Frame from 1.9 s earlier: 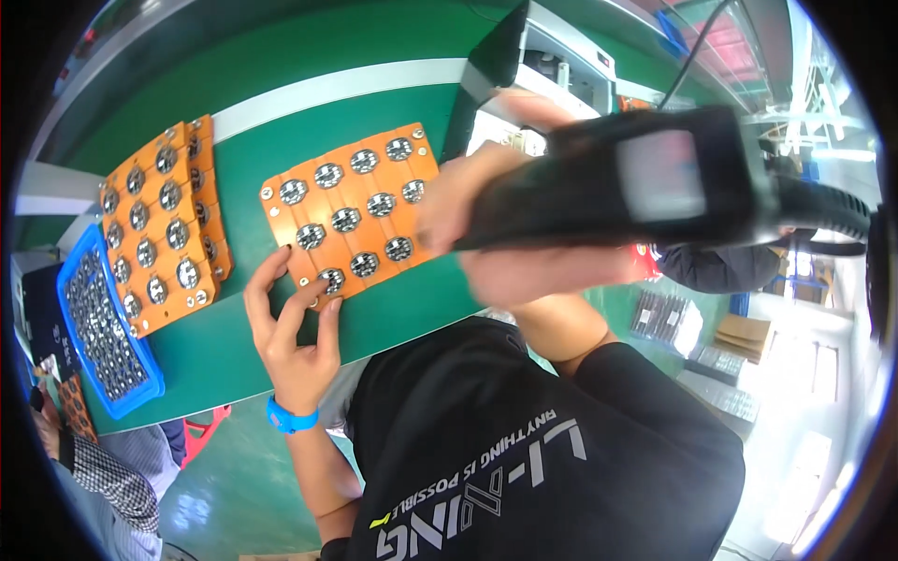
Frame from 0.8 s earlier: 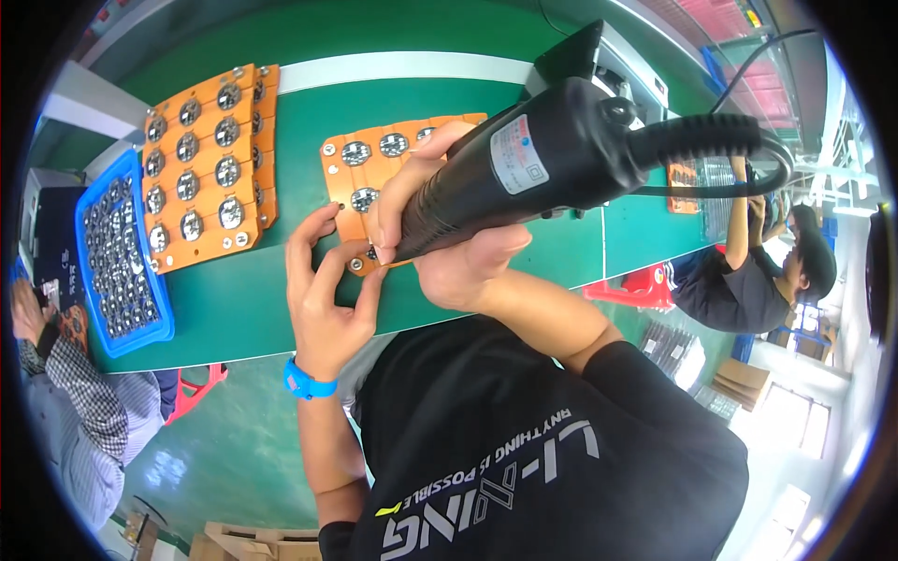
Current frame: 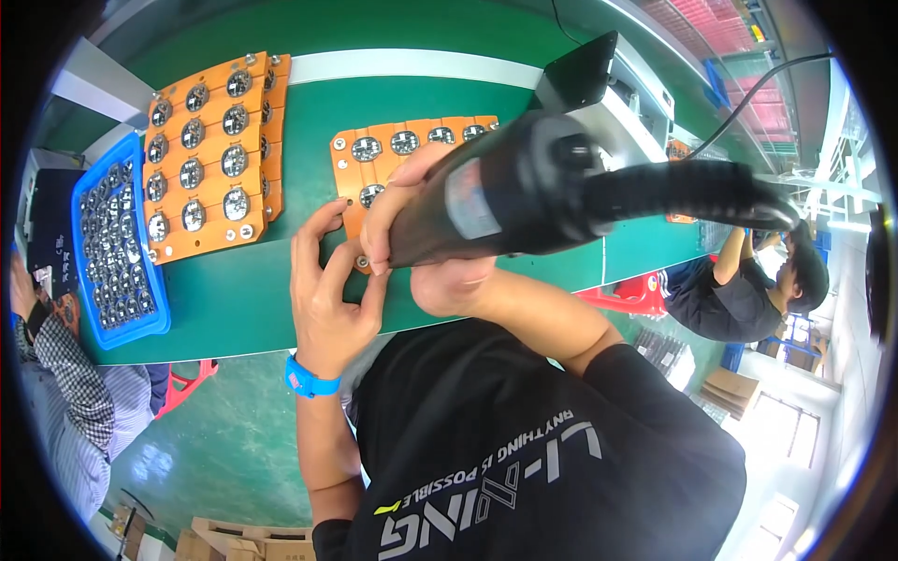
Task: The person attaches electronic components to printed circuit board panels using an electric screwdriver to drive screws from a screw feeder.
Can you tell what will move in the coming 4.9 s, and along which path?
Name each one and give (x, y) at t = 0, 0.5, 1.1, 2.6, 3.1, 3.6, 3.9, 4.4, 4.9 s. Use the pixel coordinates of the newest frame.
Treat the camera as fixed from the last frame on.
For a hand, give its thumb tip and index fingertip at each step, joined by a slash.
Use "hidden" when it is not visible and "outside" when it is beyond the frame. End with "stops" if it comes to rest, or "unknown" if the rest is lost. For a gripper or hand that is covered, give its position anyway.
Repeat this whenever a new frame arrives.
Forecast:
black electric screwdriver: (491, 194) (432, 167) (723, 182) (649, 122) (721, 193) (656, 146) (632, 134) (617, 119) (734, 194)
left hand: (377, 266)/(369, 250) (378, 272)/(364, 249) (462, 168)/(468, 146) (465, 210)/(471, 182) (457, 214)/(469, 178) (455, 214)/(466, 180) (454, 216)/(462, 181) (447, 206)/(455, 172) (431, 215)/(440, 185)
right hand: (494, 285)/(397, 164) (414, 270)/(377, 147) (756, 227)/(703, 133) (672, 165)/(615, 77) (750, 257)/(711, 136) (698, 210)/(597, 96) (665, 183)/(570, 96) (619, 156)/(550, 96) (765, 272)/(723, 133)

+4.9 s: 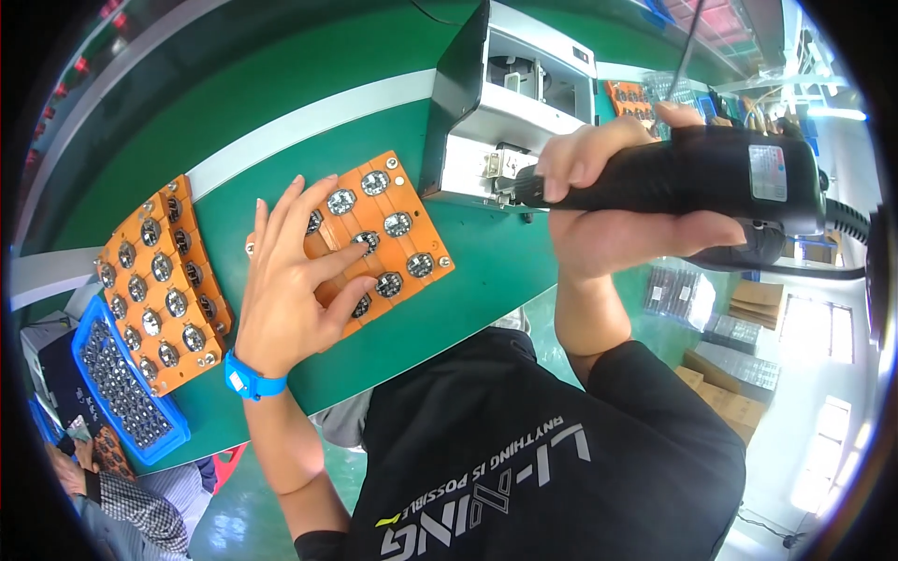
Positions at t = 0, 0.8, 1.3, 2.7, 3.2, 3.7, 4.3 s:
black electric screwdriver: (681, 175) (491, 184) (439, 140) (492, 158) (418, 164) (475, 166) (655, 162)
left hand: (356, 284)/(354, 253) (362, 280)/(357, 250) (364, 285)/(359, 252) (348, 287)/(347, 250) (348, 291)/(343, 253) (317, 290)/(309, 265) (325, 290)/(319, 270)
right hand: (738, 267)/(649, 92) (528, 292)/(417, 129) (419, 219)/(376, 134) (552, 246)/(420, 97) (430, 253)/(361, 145) (513, 272)/(403, 102) (713, 218)/(613, 99)

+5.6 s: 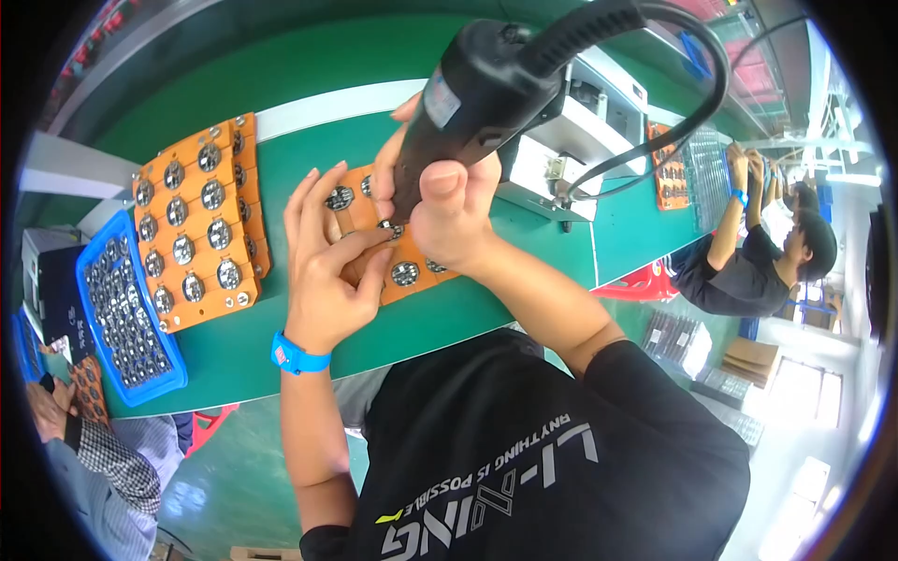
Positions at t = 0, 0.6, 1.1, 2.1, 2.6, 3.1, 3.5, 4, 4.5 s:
black electric screwdriver: (463, 112) (701, 180) (623, 180) (436, 123) (710, 191) (654, 170) (477, 161) (426, 190) (386, 120)
left hand: (378, 253)/(383, 235) (376, 258)/(378, 239) (373, 265)/(374, 236) (353, 263)/(348, 241) (343, 255)/(346, 247) (348, 256)/(349, 245) stops
right hand: (466, 175)/(407, 104) (744, 226)/(676, 129) (673, 240)/(557, 118) (418, 204)/(371, 136) (758, 262)/(699, 131) (707, 226)/(590, 121) (507, 243)/(392, 127) (432, 282)/(360, 151) (372, 189)/(335, 128)

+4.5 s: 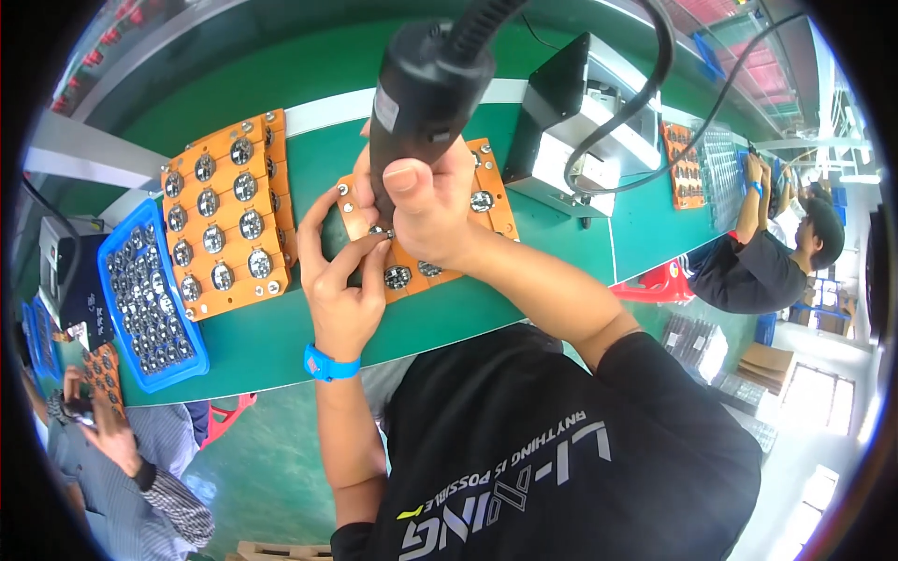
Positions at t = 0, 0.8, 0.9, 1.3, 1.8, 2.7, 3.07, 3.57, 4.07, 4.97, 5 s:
black electric screwdriver: (418, 112) (676, 154) (661, 162) (452, 135) (399, 142) (714, 169) (699, 151) (602, 134) (585, 121) (718, 181) (718, 180)
orange circuit board panel: (424, 224) (424, 224) (424, 224) (424, 224) (424, 224) (437, 220) (436, 244) stops
left hand: (379, 246)/(380, 240) (364, 258)/(366, 236) (366, 260)/(370, 235) (367, 265)/(368, 236) (364, 269)/(362, 244) (445, 179)/(446, 138) (424, 212)/(439, 172) (438, 219)/(456, 194) (438, 221)/(455, 194) stops
right hand: (409, 172)/(368, 121) (730, 185)/(647, 119) (718, 203)/(609, 114) (484, 205)/(382, 130) (404, 229)/(347, 152) (762, 225)/(686, 120) (744, 190)/(656, 113) (631, 173)/(554, 92) (592, 157)/(528, 95) (764, 240)/(699, 119) (763, 235)/(698, 123)

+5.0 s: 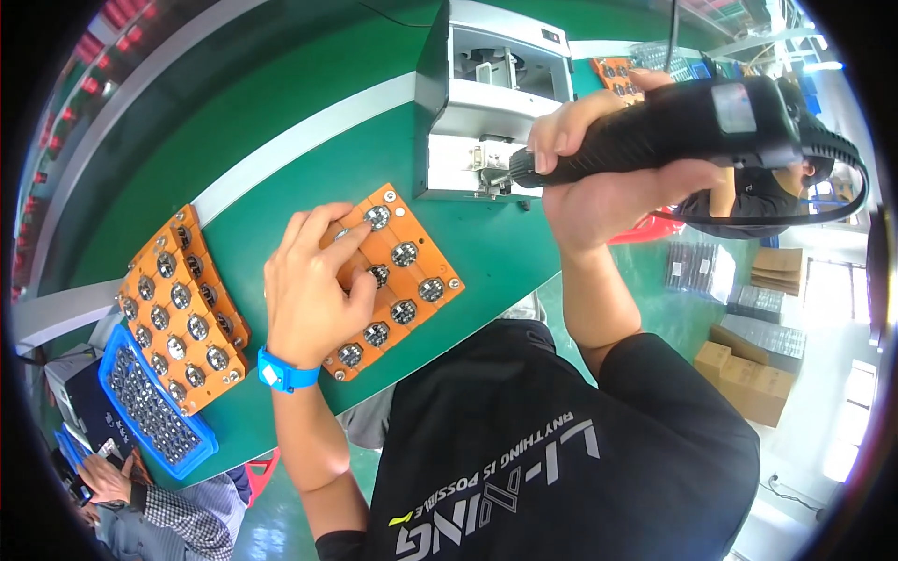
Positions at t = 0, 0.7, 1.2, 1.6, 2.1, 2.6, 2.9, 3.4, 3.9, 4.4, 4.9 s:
black electric screwdriver: (657, 133) (468, 111) (427, 128) (417, 105) (651, 125) (558, 142) (415, 153) (371, 134) (367, 121) (644, 124) (484, 152)
left hand: (355, 270)/(364, 231) (342, 265)/(352, 224) (335, 264)/(345, 227) (318, 263)/(325, 232) (333, 273)/(340, 247) (334, 271)/(341, 247) (337, 273)/(341, 248) (338, 272)/(342, 250) (338, 271)/(343, 249) (326, 270)/(330, 245) (327, 275)/(334, 247)
right hand: (733, 197)/(614, 62) (519, 177)/(398, 91) (429, 195)/(369, 126) (410, 163)/(366, 118) (720, 187)/(609, 64) (632, 198)/(474, 91) (444, 225)/(347, 122) (369, 213)/(324, 137) (380, 209)/(326, 106) (704, 183)/(592, 69) (555, 213)/(395, 112)

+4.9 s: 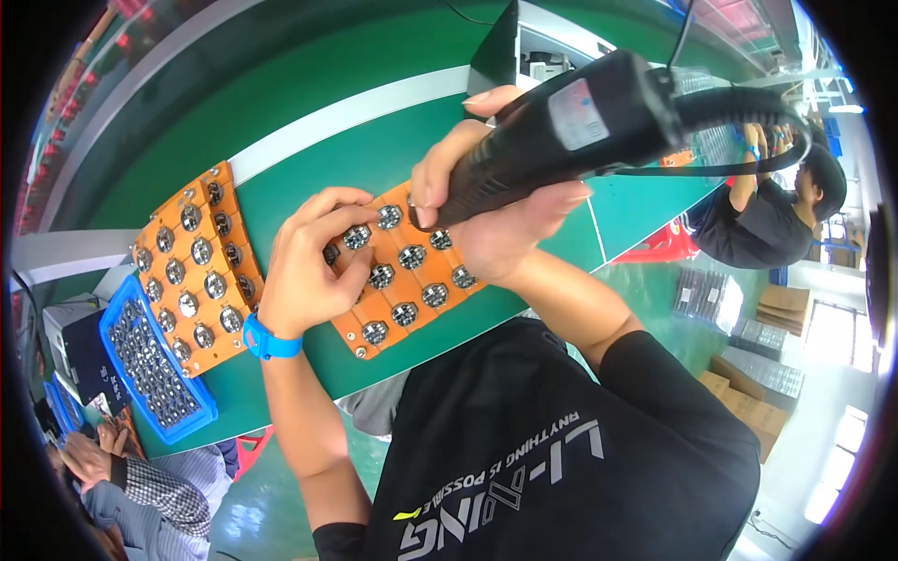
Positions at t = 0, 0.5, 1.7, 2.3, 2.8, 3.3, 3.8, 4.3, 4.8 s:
black electric screwdriver: (554, 140) (461, 119) (699, 126) (606, 109) (386, 122) (387, 137) (352, 108) (579, 78) (680, 124)
left hand: (362, 249)/(373, 221) (359, 255)/(373, 223) (329, 259)/(323, 226) (338, 262)/(338, 240) (356, 253)/(352, 244) (355, 251)/(351, 243) (354, 253)/(350, 242) (344, 256)/(345, 242) (335, 262)/(341, 240)
right hand: (617, 200)/(467, 93) (496, 180)/(404, 111) (736, 172)/(676, 59) (652, 193)/(503, 39) (385, 202)/(334, 99) (373, 237)/(328, 119) (335, 186)/(318, 122) (580, 187)/(477, 35) (711, 168)/(640, 71)

